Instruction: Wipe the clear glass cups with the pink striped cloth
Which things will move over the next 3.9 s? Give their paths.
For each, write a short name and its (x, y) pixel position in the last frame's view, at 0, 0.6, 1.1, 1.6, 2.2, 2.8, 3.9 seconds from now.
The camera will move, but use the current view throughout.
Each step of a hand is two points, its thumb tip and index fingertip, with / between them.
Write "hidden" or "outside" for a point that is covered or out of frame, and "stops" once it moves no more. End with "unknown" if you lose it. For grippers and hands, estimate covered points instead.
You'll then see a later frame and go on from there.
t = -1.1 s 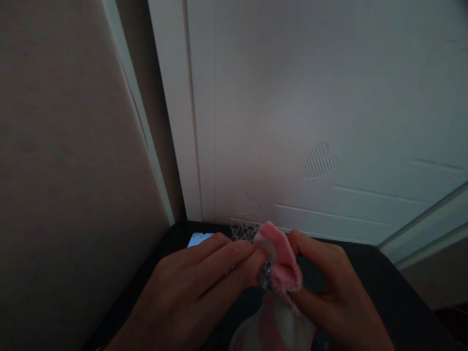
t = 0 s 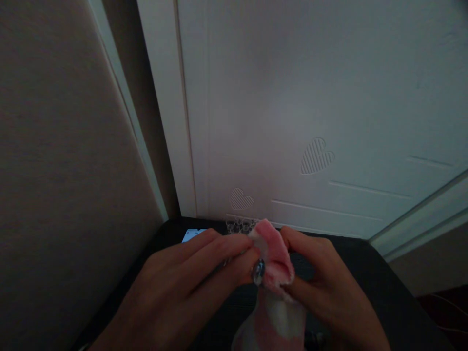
pink and white striped cloth: (272, 291) (267, 285) (267, 279) (270, 280) (273, 280) (269, 277) (272, 275)
small clear stemmed glass: (259, 270) (257, 260) (258, 265) (261, 262) (263, 258) stops
left hand: (244, 270)/(259, 263) (257, 258)/(263, 234) (237, 265)/(251, 243) (246, 269)/(257, 243) (249, 268)/(255, 239) (247, 269)/(264, 260) (242, 264)/(259, 263)
right hand: (262, 270)/(281, 280) (264, 256)/(285, 269) (264, 258)/(281, 270) (266, 258)/(283, 267) (273, 255)/(285, 266) (272, 260)/(287, 270) (279, 255)/(289, 265)

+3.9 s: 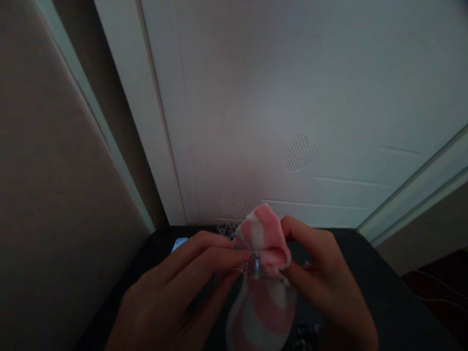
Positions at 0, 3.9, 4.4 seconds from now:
pink and white striped cloth: (263, 278) (299, 271) (271, 288)
small clear stemmed glass: (254, 264) (259, 288) (248, 254)
left hand: (231, 271)/(248, 267) (217, 265)/(236, 260) (224, 251)/(241, 247)
right hand: (269, 256)/(279, 266) (308, 252)/(314, 262) (277, 256)/(277, 250)

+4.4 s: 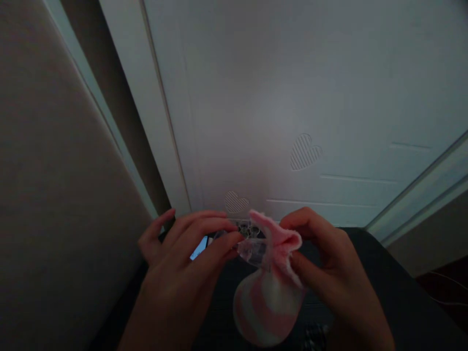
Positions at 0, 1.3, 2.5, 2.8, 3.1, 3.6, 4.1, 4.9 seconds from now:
pink and white striped cloth: (272, 283) (265, 264) (242, 265) (245, 287) (249, 266) (242, 290) (267, 281) (211, 286)
small clear stemmed glass: (250, 251) (232, 290) (229, 250) (229, 252) (228, 263) (204, 279) (224, 255) (194, 260)
left hand: (227, 247)/(244, 244) (225, 291)/(213, 297) (228, 248)/(222, 256) (230, 254)/(225, 256) (231, 266)/(218, 278) (221, 277)/(228, 298) (234, 254)/(256, 248) (208, 254)/(208, 250)
right hand: (279, 253)/(278, 246) (273, 249)/(267, 238) (264, 249)/(242, 232) (265, 241)/(242, 241) (281, 239)/(256, 242) (266, 251)/(239, 259) (280, 229)/(266, 229) (226, 277)/(208, 275)

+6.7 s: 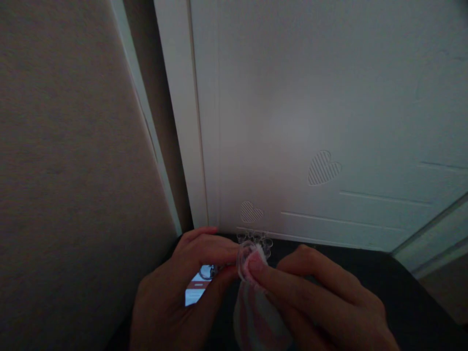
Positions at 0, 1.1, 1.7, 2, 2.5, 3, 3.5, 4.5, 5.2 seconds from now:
pink and white striped cloth: (257, 302) (267, 308) (271, 306) (266, 303) (261, 311) (270, 296) (250, 282) (253, 288) (252, 288)
small clear stemmed glass: (230, 265) (224, 260) (225, 263) (238, 268) (246, 270) (241, 261) (238, 260) (232, 271) (234, 269)
left hand: (236, 264)/(245, 267) (236, 253)/(217, 235) (226, 246)/(216, 232) (239, 247)/(229, 228) (255, 266)/(243, 243) (249, 258)/(247, 244) (249, 258)/(243, 255) (237, 262)/(233, 268) (249, 258)/(242, 251)
right hand: (264, 283)/(245, 278) (280, 273)/(259, 253) (278, 254)/(263, 245) (278, 249)/(266, 247) (267, 256)/(258, 260) (277, 263)/(252, 258) (250, 275)/(237, 259) (256, 276)/(246, 251) (265, 292)/(254, 267)

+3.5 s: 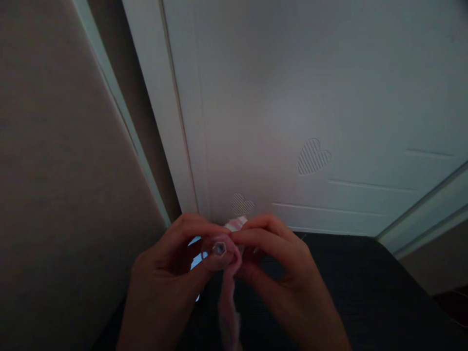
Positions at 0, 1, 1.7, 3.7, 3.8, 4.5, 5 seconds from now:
pink and white striped cloth: (231, 273) (235, 280) (234, 279) (240, 279) (235, 273) (222, 261) (212, 275)
small clear stemmed glass: (219, 252) (213, 263) (213, 261) (216, 240) (215, 239) (202, 254) (212, 251)
left hand: (232, 249)/(225, 246) (220, 253)/(214, 260) (231, 249)/(223, 242) (231, 239)/(229, 253) (230, 239)/(229, 247) (217, 238)/(216, 258) (206, 241)/(212, 250)
right hand: (233, 266)/(215, 250) (240, 267)/(227, 242) (248, 282)/(236, 257) unknown

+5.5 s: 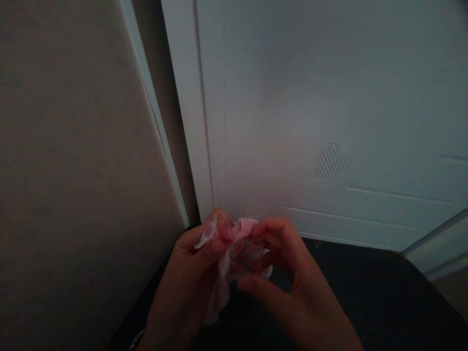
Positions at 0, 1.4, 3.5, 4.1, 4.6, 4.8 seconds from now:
pink and white striped cloth: hidden (220, 265) (230, 267) (240, 252) (246, 243) (237, 329)
small clear stemmed glass: (230, 244) (226, 239) (230, 239) (245, 245) (265, 250) (270, 244)
right hand: (237, 276)/(247, 238) (240, 259)/(238, 234) (244, 261)/(239, 242) (272, 250)/(271, 243) (256, 261)/(268, 250) (269, 257)/(275, 250)

